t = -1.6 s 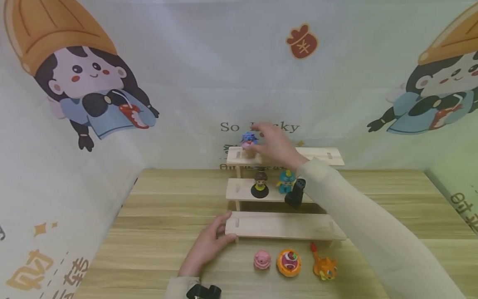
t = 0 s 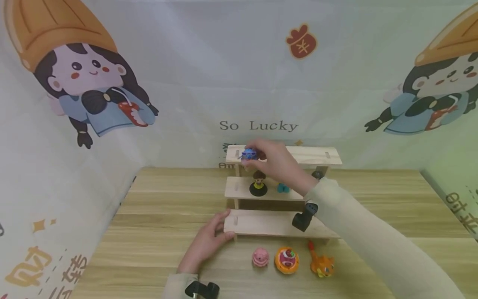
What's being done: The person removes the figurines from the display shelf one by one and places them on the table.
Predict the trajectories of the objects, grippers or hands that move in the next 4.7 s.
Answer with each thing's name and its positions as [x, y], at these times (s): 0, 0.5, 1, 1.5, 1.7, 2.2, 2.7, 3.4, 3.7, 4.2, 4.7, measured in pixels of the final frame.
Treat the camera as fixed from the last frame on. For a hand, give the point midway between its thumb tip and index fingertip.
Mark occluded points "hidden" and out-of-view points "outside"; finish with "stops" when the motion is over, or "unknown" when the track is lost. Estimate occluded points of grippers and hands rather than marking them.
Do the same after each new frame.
blue and pink Stitch figurine: [249, 156] [242, 192] [234, 225] [234, 249] [233, 254] [234, 259] stops
right hand: [238, 158] [232, 190] [224, 222] [224, 244] [224, 249] [225, 253] [223, 252] [251, 224] [273, 210] [299, 189] [307, 173]

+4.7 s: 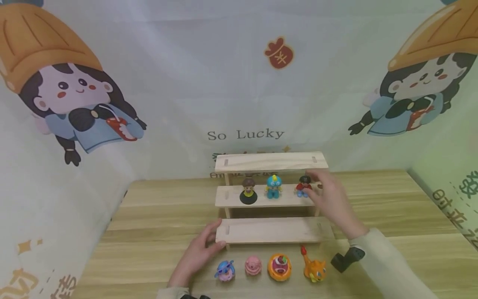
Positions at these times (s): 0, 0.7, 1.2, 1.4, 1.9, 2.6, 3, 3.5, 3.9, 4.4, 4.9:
red-shirted figurine with black cap: [303, 186] [305, 189] [312, 210] [311, 225] [311, 256] [305, 297] outside stops
right hand: [295, 179] [296, 182] [301, 203] [300, 216] [298, 246] [291, 283] [291, 287] [290, 288] [291, 290] [301, 285] [309, 272]

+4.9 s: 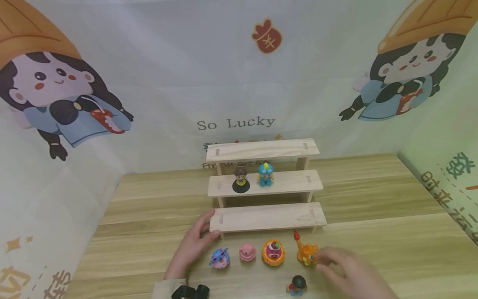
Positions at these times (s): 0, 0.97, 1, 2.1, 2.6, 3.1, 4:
turquoise figurine with yellow crest: [266, 174] [266, 174] [266, 174] [266, 174] [266, 175] [266, 177] [264, 208]
right hand: [302, 255] [286, 193] [285, 192] [262, 168] [258, 169] [258, 172] [256, 202]

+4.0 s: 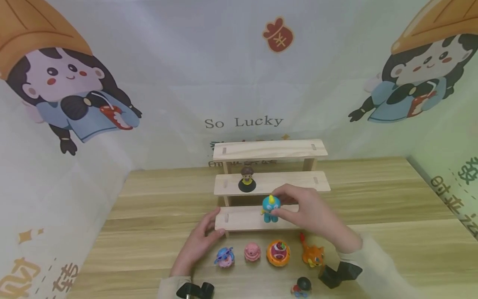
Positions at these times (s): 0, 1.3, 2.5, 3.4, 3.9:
turquoise figurine with yellow crest: [271, 208] [264, 277] [264, 285] stops
right hand: [263, 202] [256, 270] [256, 276] [264, 265] [268, 237]

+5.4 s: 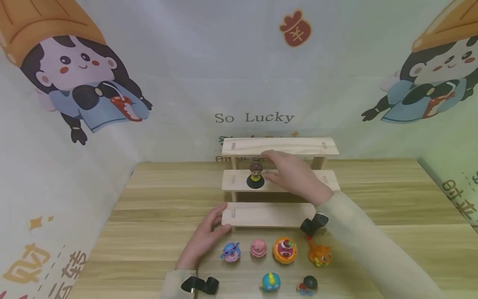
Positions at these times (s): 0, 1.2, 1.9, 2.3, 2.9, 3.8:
brown-haired figurine on black base: [255, 175] [257, 175] [253, 187] [248, 212] [239, 242] [237, 286]
right hand: [256, 164] [248, 165] [245, 175] [241, 198] [233, 226] [228, 274]

